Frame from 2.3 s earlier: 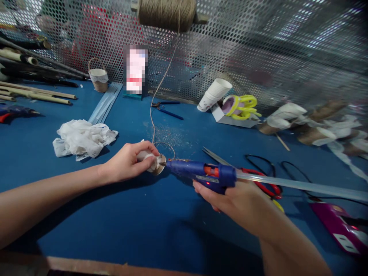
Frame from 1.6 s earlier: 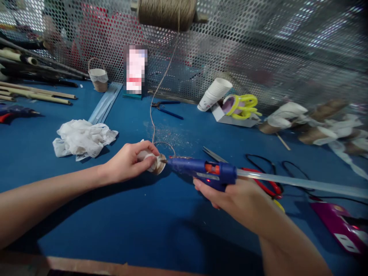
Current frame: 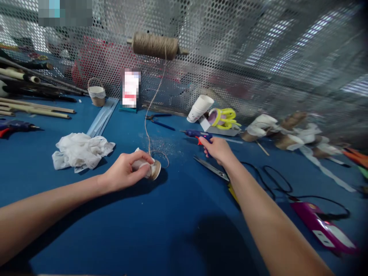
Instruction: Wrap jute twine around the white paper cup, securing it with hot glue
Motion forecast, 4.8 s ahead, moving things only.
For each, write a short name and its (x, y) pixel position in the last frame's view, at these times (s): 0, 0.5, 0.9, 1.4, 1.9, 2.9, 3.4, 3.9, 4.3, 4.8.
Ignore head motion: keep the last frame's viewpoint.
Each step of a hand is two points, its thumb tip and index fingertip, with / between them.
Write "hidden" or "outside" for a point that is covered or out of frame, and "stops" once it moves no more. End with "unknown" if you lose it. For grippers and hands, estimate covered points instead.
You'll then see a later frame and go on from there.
white paper cup with twine-wrapped base: (147, 166) (151, 168) (152, 171) (156, 179) (154, 175) (153, 174) (155, 177) stops
blue hot glue gun: (200, 136) (200, 144) stops
jute twine strand: (146, 119) (146, 119) (145, 123) (149, 120) (155, 121) (158, 123) (155, 123) (151, 120) stops
left hand: (148, 166)/(151, 164) (151, 174)/(157, 174) (153, 180)/(161, 182) (155, 184)/(162, 186) (154, 177)/(159, 177) (156, 169)/(155, 165) (155, 175)/(157, 171) (154, 177)/(156, 174) (154, 178)/(156, 175) (153, 179)/(157, 177)
right hand: (199, 138)/(201, 146) (160, 145)/(151, 164) (156, 149)/(151, 162) (165, 143)/(160, 140) (177, 144)/(180, 155) (172, 148)/(170, 153) (166, 150)/(164, 156) (162, 155)/(161, 160) stops

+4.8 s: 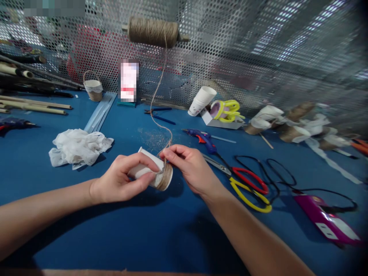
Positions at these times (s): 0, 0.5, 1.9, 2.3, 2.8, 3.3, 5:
white paper cup with twine-wrapped base: (155, 170) (154, 168) (143, 155) (148, 161) (149, 165) (149, 164) (144, 155)
blue hot glue gun: (202, 138) (202, 138) (202, 138) (202, 138) (202, 138) (204, 138) (196, 169)
jute twine strand: (151, 112) (149, 112) (139, 110) (143, 113) (140, 112) (143, 108) (143, 108)
left hand: (152, 175)/(156, 173) (152, 171)/(154, 168) (150, 151)/(152, 142) (152, 164)/(158, 150) (151, 165)/(155, 158) (150, 156)/(149, 155) (143, 151)/(145, 150)
right hand: (162, 151)/(160, 157) (158, 152)/(163, 163) (155, 160)/(162, 165) (164, 151)/(154, 153) (163, 151)/(148, 151) (208, 129)/(203, 133) (193, 177)/(182, 178)

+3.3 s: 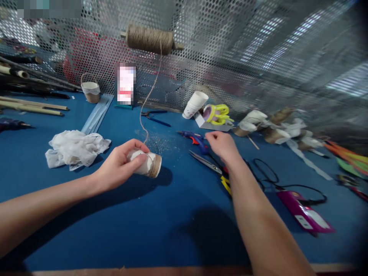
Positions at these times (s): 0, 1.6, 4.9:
white paper cup with twine-wrapped base: (146, 163) (142, 156) (144, 158)
blue hot glue gun: (197, 140) (189, 167) (194, 170)
left hand: (147, 156)/(146, 155) (141, 152)/(142, 151) (142, 156)/(145, 155)
right hand: (201, 131)/(196, 135) (187, 176)/(177, 177) (188, 179)/(185, 188)

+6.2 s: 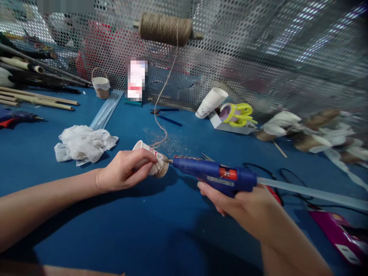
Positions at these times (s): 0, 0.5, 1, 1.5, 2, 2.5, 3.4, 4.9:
white paper cup with twine-wrapped base: (152, 159) (152, 161) (152, 160) (153, 163) (152, 160) (152, 160) (152, 160) (159, 178)
blue hot glue gun: (218, 175) (218, 177) (217, 180) (215, 171) (218, 177) (211, 179) (210, 136) (216, 146)
jute twine strand: (155, 108) (155, 108) (155, 108) (155, 108) (155, 108) (155, 108) (155, 108) (191, 115)
left hand: (150, 163)/(156, 164) (148, 157)/(152, 156) (149, 159)/(153, 158) (151, 169)/(159, 171) (149, 161)/(155, 161) (148, 155)/(151, 155) (146, 156)/(152, 155) (154, 177)/(162, 180)

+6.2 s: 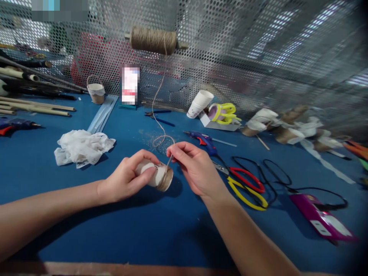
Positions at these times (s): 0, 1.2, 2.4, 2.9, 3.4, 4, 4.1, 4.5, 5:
white paper cup with twine-wrapped base: (155, 174) (156, 175) (153, 167) (147, 156) stops
left hand: (152, 168)/(157, 164) (153, 170)/(158, 168) (148, 158)/(151, 151) (146, 152)/(147, 145) (148, 157)/(150, 149) (148, 159)/(151, 152) (147, 160)/(152, 152) (147, 161)/(152, 153) (146, 152)/(148, 147)
right hand: (170, 146)/(170, 151) (173, 150)/(173, 155) (156, 158)/(159, 165) (157, 159)/(159, 157) (158, 161)/(159, 161) (159, 161)/(161, 162) (159, 161)/(161, 162) (159, 160)/(162, 163) (158, 162)/(159, 161)

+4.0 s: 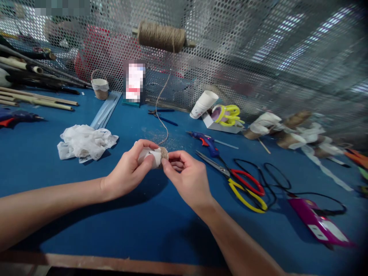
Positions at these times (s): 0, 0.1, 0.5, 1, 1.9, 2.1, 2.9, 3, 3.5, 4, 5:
white paper cup with twine-wrapped base: (152, 156) (152, 157) (152, 158) (151, 156) (151, 157) (151, 156) (154, 150) (152, 151) (159, 171) stops
left hand: (152, 157)/(155, 150) (151, 158)/(156, 150) (151, 159)/(156, 151) (151, 150)/(152, 145) (151, 153)/(154, 148) (151, 150)/(153, 146) (155, 149)/(156, 136) (155, 144)/(156, 135) (162, 168)/(162, 163) (166, 179)/(162, 166) (165, 168)/(162, 164)
right hand: (163, 159)/(165, 160) (163, 159)/(165, 160) (163, 158)/(166, 162) (162, 160)/(162, 160) (162, 160)/(163, 162) (163, 161)/(162, 160) (164, 163)/(167, 164) (162, 166)/(166, 169) (170, 152)/(159, 159) (169, 156)/(168, 158) (167, 155)/(167, 159)

